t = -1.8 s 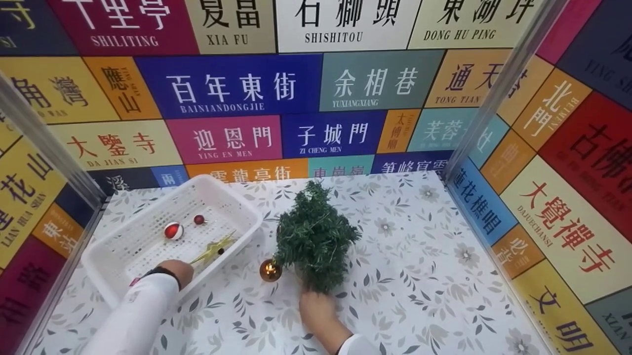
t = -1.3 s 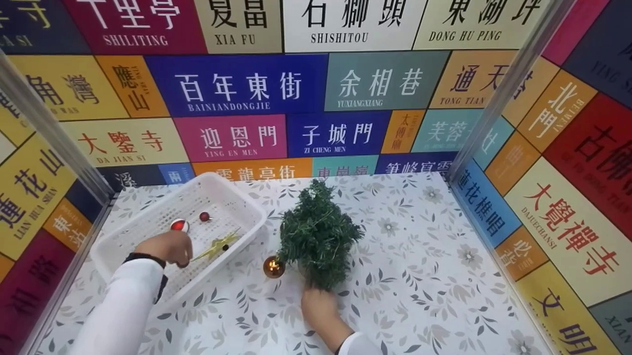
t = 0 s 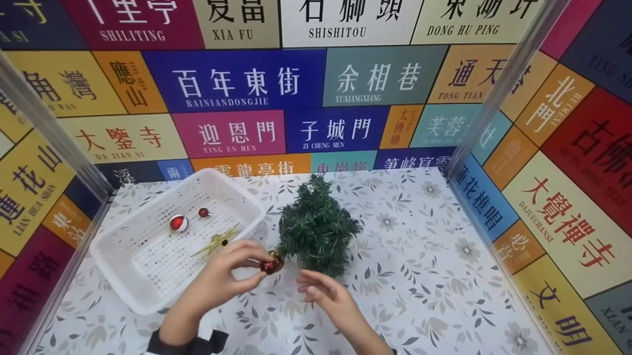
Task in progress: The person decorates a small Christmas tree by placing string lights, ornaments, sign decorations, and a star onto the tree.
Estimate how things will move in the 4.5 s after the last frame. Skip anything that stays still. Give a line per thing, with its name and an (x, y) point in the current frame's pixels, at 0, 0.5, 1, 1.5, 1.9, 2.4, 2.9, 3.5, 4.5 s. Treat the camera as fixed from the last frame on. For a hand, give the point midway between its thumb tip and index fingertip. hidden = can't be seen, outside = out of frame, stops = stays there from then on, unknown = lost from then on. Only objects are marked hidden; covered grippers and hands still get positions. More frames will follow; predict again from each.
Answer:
small shiny red ball ornament: (269, 265) (297, 291) (300, 295) (301, 300) (309, 305) (319, 278) (324, 278) (324, 266) (319, 267)
left hand: (277, 263) (303, 287) (306, 293) (308, 297) (317, 302) (322, 274) (330, 252) (327, 240) (320, 249)
right hand: (310, 274) (315, 272) (319, 277) (329, 272) (335, 265) (327, 267) (334, 248) (336, 231) (362, 239)

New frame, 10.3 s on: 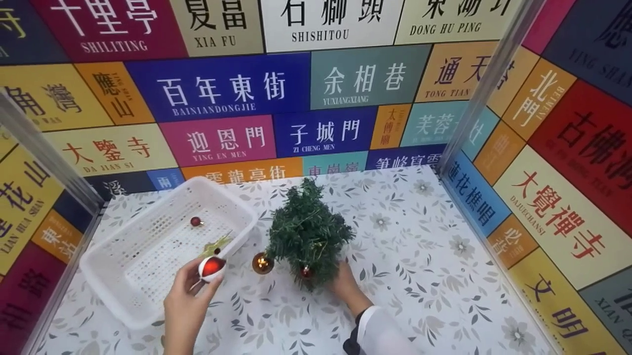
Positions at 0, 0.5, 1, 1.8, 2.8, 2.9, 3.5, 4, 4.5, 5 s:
red and white ball ornament: (211, 268) (217, 279) (231, 282) (249, 285) (284, 291) (286, 293) (291, 295) (290, 295) (306, 299) (322, 281)
left hand: (218, 261) (224, 272) (236, 276) (256, 276) (290, 283) (292, 283) (296, 284) (296, 287) (312, 293) (318, 278)

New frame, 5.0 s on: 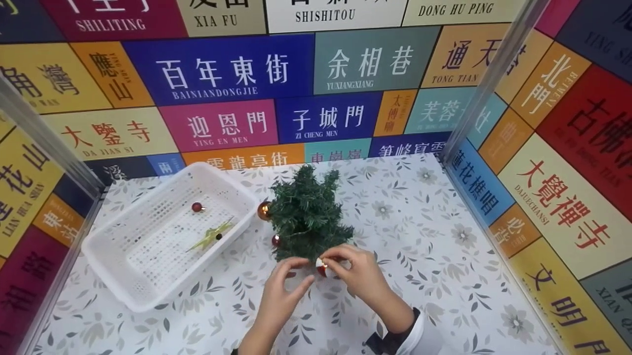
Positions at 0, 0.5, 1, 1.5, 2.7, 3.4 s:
red and white ball ornament: (325, 267) (329, 275) (327, 260) (323, 245) (314, 257) (303, 244)
left hand: (320, 264) (332, 259) (328, 238) (319, 221) (316, 229) (267, 221)
right hand: (328, 255) (331, 254) (337, 231) (330, 215) (326, 222) (366, 204)

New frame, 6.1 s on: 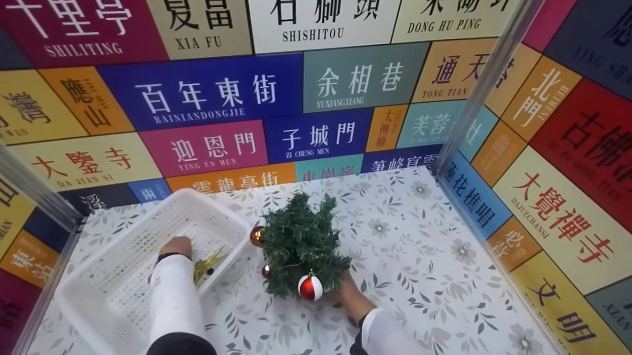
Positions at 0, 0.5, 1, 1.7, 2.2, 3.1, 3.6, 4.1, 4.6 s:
small dark red ball ornament: hidden hidden (184, 224) (231, 250) (271, 281) (304, 303) (306, 304) (317, 304) (332, 296)

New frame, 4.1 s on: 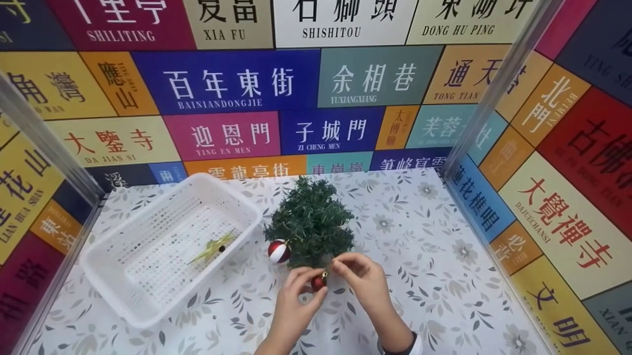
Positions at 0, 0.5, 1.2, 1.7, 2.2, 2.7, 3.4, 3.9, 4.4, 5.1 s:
small dark red ball ornament: (318, 282) (333, 275) (334, 279) (324, 268) (316, 261) (306, 255) (304, 257) (307, 259) stops
left hand: (334, 275) (332, 265) (340, 265) (324, 254) (313, 242) (303, 237) (302, 240) (304, 240) (303, 241) (276, 236)
right hand: (339, 257) (335, 259) (337, 261) (334, 246) (324, 235) (316, 236) (313, 236) (316, 240) (336, 251) (340, 268)

